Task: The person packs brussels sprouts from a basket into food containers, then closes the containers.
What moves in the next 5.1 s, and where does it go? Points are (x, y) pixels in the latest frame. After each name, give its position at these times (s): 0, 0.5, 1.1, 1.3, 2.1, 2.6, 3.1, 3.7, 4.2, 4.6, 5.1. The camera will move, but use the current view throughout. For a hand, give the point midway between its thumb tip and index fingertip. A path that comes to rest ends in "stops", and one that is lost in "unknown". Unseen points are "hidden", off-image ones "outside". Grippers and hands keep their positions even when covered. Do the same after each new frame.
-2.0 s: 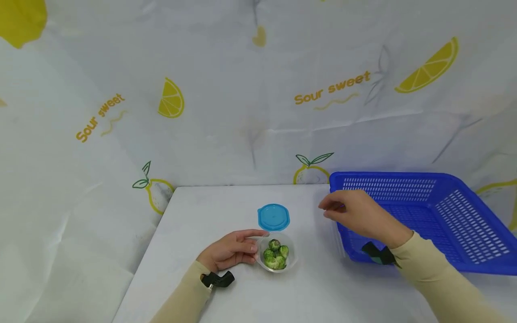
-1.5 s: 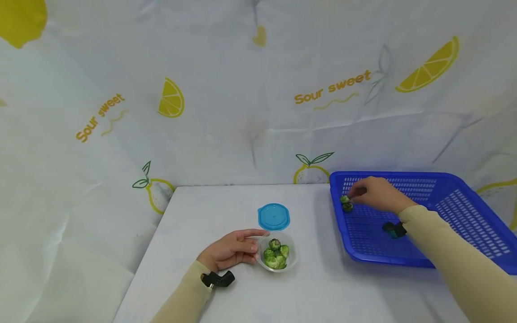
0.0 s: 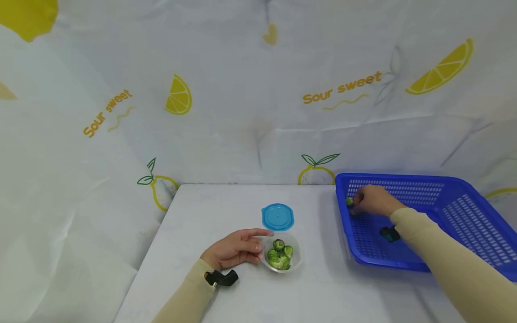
brussels sprout: (352, 211) (363, 218) (358, 206) (347, 203) (288, 234) (287, 247) (292, 252) (292, 256) stops
right hand: (362, 212) (368, 219) (363, 208) (352, 206) (294, 236) (291, 249) (294, 258) (294, 252) (323, 224) (358, 199) (366, 198)

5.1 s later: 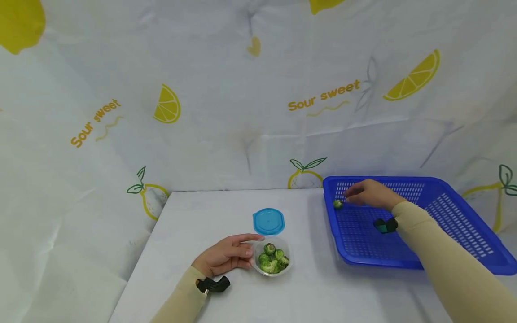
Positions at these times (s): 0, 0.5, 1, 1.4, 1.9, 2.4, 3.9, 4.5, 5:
brussels sprout: (338, 205) (338, 205) (336, 204) (337, 206) (339, 200) (339, 199) (273, 245) (272, 248) (275, 252)
right hand: (352, 199) (350, 205) (346, 205) (345, 207) (349, 199) (348, 197) (279, 245) stops

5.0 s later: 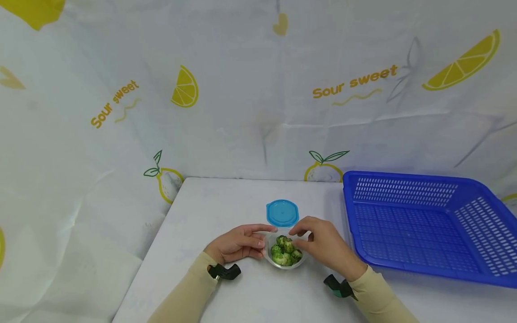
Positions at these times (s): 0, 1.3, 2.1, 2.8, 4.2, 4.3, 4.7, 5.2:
light blue plastic lid: (283, 213) (283, 213) (283, 213) (282, 209) (282, 231) (283, 233) (284, 241) (285, 245)
left hand: (276, 238) (275, 238) (274, 212) (273, 205) (269, 223) (270, 223) (271, 231) (274, 235)
right hand: (298, 241) (309, 213) (306, 214) (306, 210) (307, 230) (307, 231) (307, 233) (305, 236)

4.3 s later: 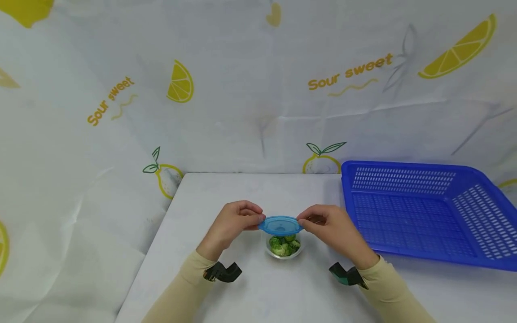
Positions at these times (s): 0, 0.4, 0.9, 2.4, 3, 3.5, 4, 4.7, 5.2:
light blue plastic lid: (281, 225) (282, 233) (283, 237) (281, 225) (279, 211) stops
small clear food container: (284, 243) (284, 243) (284, 243) (281, 230) (279, 216) stops
left hand: (269, 217) (270, 224) (273, 228) (272, 221) (270, 208) stops
right hand: (305, 223) (305, 225) (303, 227) (304, 218) (300, 205) stops

